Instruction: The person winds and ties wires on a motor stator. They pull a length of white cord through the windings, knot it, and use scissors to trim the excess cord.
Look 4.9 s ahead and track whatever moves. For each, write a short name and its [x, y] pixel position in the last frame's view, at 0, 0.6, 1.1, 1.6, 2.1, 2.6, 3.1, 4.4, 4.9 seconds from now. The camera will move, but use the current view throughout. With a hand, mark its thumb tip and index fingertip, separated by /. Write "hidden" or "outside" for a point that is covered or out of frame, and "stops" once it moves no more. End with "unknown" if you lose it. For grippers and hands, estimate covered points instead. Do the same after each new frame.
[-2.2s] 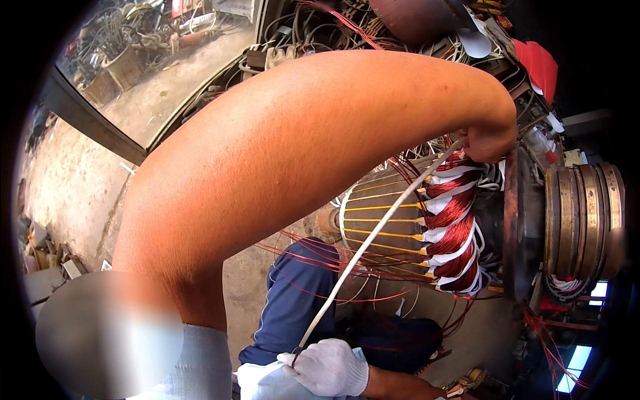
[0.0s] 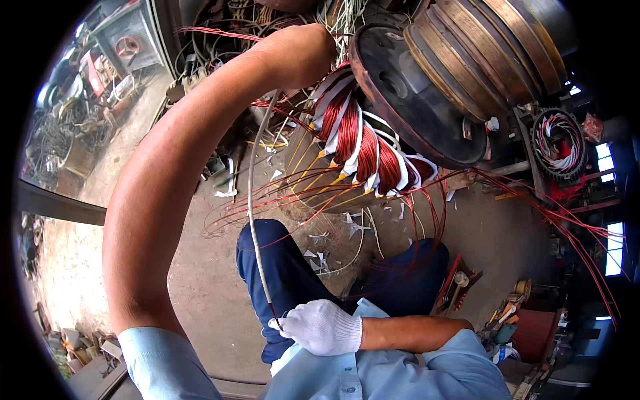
white-sleeved red lead wire: [250, 200] [268, 252] [268, 269] [369, 285] [417, 276] [429, 205] [346, 249] [305, 244] [312, 147]
left hand: [324, 64]/[325, 63] [317, 76]/[320, 66] [314, 67]/[318, 62] [337, 155]/[346, 168] [383, 308]/[397, 300] [424, 221]/[434, 213] [331, 257]/[339, 248] [346, 257]/[351, 248] [349, 261]/[337, 248]
right hand: [287, 333]/[281, 322] [303, 377]/[309, 371] [310, 382]/[320, 373] [384, 355]/[390, 351] [421, 342]/[424, 336] [494, 282]/[505, 271] [437, 250]/[423, 237] [400, 221]/[380, 210] [371, 228]/[355, 227]

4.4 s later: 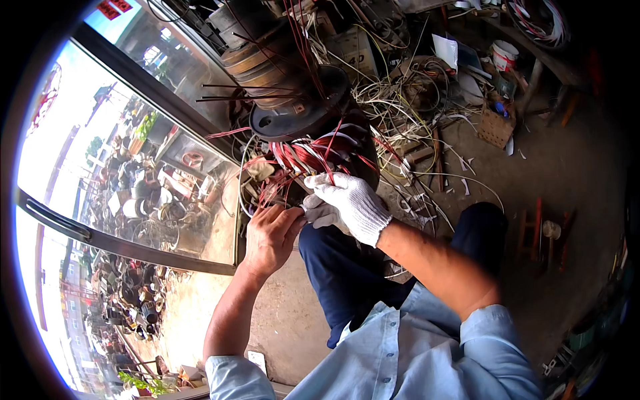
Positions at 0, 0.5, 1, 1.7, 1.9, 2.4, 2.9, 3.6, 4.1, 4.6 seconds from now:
white-sleeved red lead wire: [256, 214] [219, 175] [233, 133] [236, 183] [235, 185] [226, 158] [239, 178] [262, 189] [263, 195] [263, 195]
left hand: [303, 221]/[299, 213] [264, 211]/[258, 207] [283, 161]/[276, 159] [307, 186]/[306, 180] [302, 182]/[300, 178] [289, 159]/[285, 158] [303, 158]/[301, 157] [322, 152]/[318, 146] [318, 159]/[319, 146] [320, 161]/[324, 143]
right hand: [320, 183]/[308, 183] [299, 195]/[290, 199] [321, 140]/[312, 142] [336, 151]/[324, 153] [331, 144]/[320, 146] [325, 134]/[318, 137] [329, 117]/[322, 119] [336, 113]/[328, 111] [346, 126]/[341, 119] [326, 92]/[328, 73]

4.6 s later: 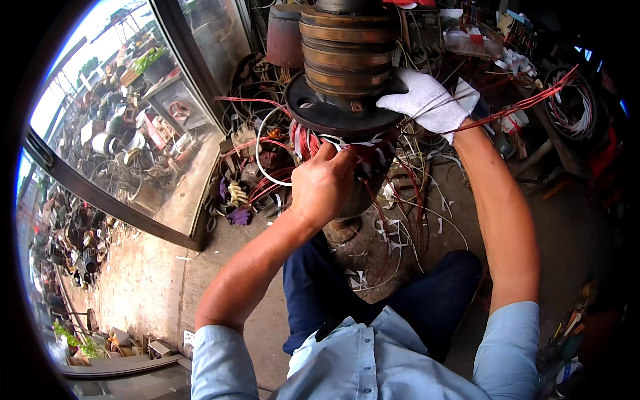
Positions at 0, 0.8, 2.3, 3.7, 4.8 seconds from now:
white-sleeved red lead wire: [270, 179] [275, 175] [338, 145] [361, 135] [362, 145]
left hand: [344, 166]/[357, 149] [349, 151]/[352, 134] [317, 150]/[319, 129] [325, 112]/[316, 94] [357, 156]/[337, 117]
right hand: [381, 100]/[385, 81] [397, 79]/[398, 68] [394, 86]/[397, 87] [411, 86]/[421, 86] [401, 83]/[416, 79]

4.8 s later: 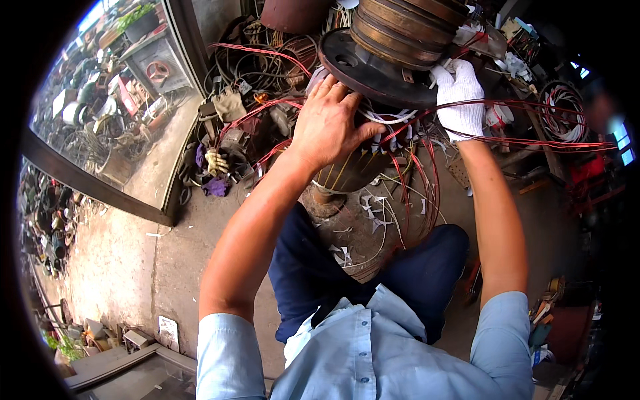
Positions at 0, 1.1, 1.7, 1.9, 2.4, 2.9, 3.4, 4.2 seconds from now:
white-sleeved red lead wire: [385, 118] [386, 116] [373, 114] [351, 105] [348, 98] [348, 89] [356, 93] [353, 106]
left hand: [382, 128]/[365, 85] [364, 117]/[351, 94] [349, 111]/[346, 84] [334, 91]/[331, 76] [324, 96]/[325, 84] [333, 68]/[328, 65] [346, 63]/[334, 66] [332, 78]/[328, 65]
right hand: [434, 65]/[447, 64] [402, 75]/[411, 74] [408, 159]/[413, 146] [377, 126]/[378, 118] [398, 129]/[388, 115] [398, 132]/[393, 117] [397, 130]/[384, 113] [386, 125]/[378, 116]

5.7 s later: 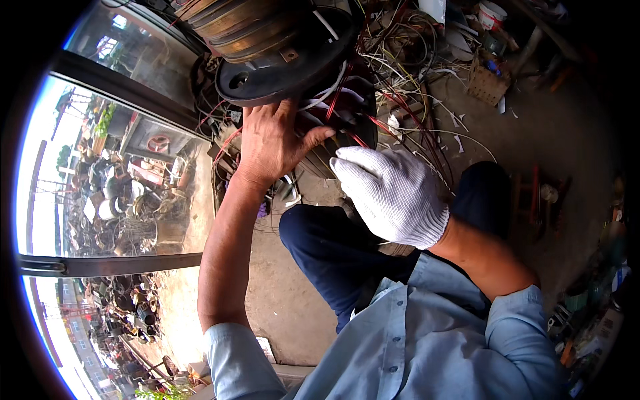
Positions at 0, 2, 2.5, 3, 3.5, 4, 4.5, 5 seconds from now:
white-sleeved red lead wire: [318, 100] [289, 107] stops
long white cord: [429, 204] [429, 204] [429, 204] [429, 204] [429, 204] [429, 204] [428, 212] [461, 188]
left hand: [333, 134]/[298, 81] [413, 277]/[413, 274] [437, 271]/[442, 264] [413, 276]/[410, 276] [453, 263]/[452, 261] [422, 257]/[418, 258] [412, 252]/[408, 241] [464, 233]/[466, 228]
right hand: [352, 190]/[341, 164] [485, 266]/[486, 262] [493, 256]/[493, 251] [493, 262]/[492, 259] [518, 223]/[516, 220] [520, 152]/[520, 141] [515, 154]/[513, 141] [514, 156]/[513, 145]

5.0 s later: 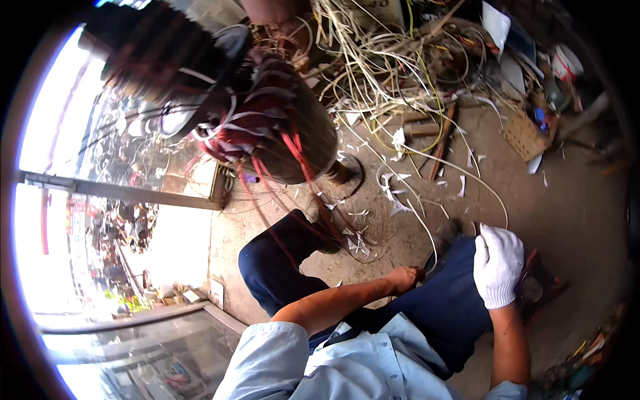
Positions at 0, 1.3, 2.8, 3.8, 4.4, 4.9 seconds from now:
long white cord: [430, 235] [350, 241] [285, 84] [282, 80] [426, 253] [483, 269]
left hand: [411, 280]/[418, 276] [296, 261]/[279, 255] [241, 137]/[236, 132] [236, 147]/[214, 136] [390, 263]/[395, 263] [437, 271]/[437, 272]
right hand: [479, 238]/[484, 225] [324, 302]/[319, 285] [228, 107]/[237, 88] [224, 105]/[237, 89] [456, 281]/[468, 262] [499, 310]/[504, 309]

